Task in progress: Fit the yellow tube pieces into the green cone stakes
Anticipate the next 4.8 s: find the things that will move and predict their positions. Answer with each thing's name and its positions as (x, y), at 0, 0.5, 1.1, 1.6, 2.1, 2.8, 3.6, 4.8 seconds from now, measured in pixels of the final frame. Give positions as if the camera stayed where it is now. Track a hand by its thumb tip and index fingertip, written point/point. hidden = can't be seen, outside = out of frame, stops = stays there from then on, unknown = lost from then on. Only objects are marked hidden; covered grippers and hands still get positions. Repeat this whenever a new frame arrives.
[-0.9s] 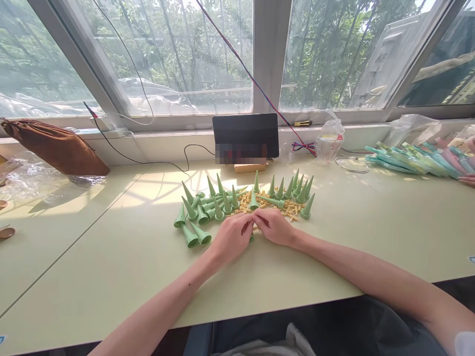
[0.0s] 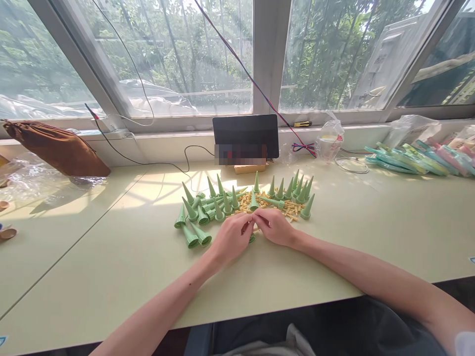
green cone stake: (251, 237) (252, 237) (251, 236) (251, 236) (251, 236) (252, 237) (254, 235) (247, 227)
small yellow tube piece: hidden hidden hidden (252, 214) (252, 215) (252, 216) (256, 219) (259, 206)
left hand: (252, 221)/(249, 234) (253, 221)/(253, 232) (252, 219)/(254, 227) (253, 221)/(254, 226) (253, 221)/(254, 227) (252, 222)/(255, 230) (261, 228)/(250, 236) (251, 214)/(249, 221)
right hand: (255, 216)/(257, 227) (256, 215)/(257, 225) (254, 215)/(254, 222) (256, 214)/(256, 221) (255, 216)/(256, 222) (254, 216)/(255, 224) (258, 215)/(260, 224) (261, 208)/(261, 215)

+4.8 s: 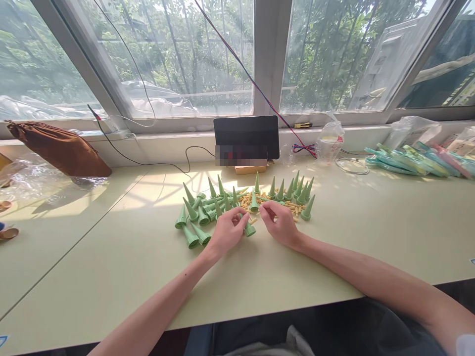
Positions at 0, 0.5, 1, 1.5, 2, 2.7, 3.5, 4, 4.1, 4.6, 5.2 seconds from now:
small yellow tube piece: (259, 207) (258, 206) (258, 207) (255, 211) (253, 213) (252, 214) (252, 215) stops
left hand: (251, 215)/(249, 221) (251, 212)/(249, 219) (250, 210)/(249, 217) (260, 220)/(254, 207) (257, 219)/(254, 212) (253, 221)/(254, 214) (255, 221)/(255, 217) (256, 223)/(257, 221) stops
right hand: (262, 209)/(261, 216) (260, 210)/(259, 216) (260, 211)/(259, 216) (258, 212)/(256, 216) (256, 215)/(253, 214) (254, 216)/(254, 221) (254, 218)/(253, 220) (254, 218)/(253, 222) (254, 219)/(254, 222) (254, 220)/(253, 223) (254, 219)/(256, 226)

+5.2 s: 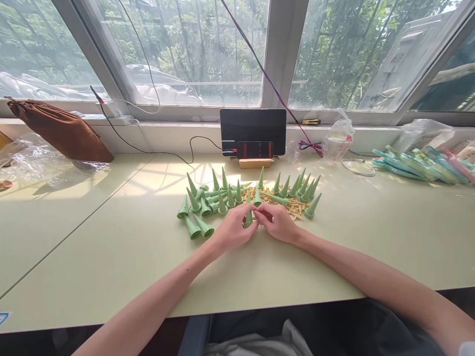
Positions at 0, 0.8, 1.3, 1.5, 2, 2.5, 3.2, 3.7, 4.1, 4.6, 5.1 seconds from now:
right hand: (257, 214)/(258, 221) (257, 212)/(261, 221) (258, 213)/(256, 216) (259, 211)/(256, 216) (259, 208)/(260, 216) (259, 210)/(259, 219) (259, 211)/(257, 217) (258, 208)/(266, 224) (258, 209)/(265, 225) (258, 211)/(263, 223) (258, 210)/(268, 226)

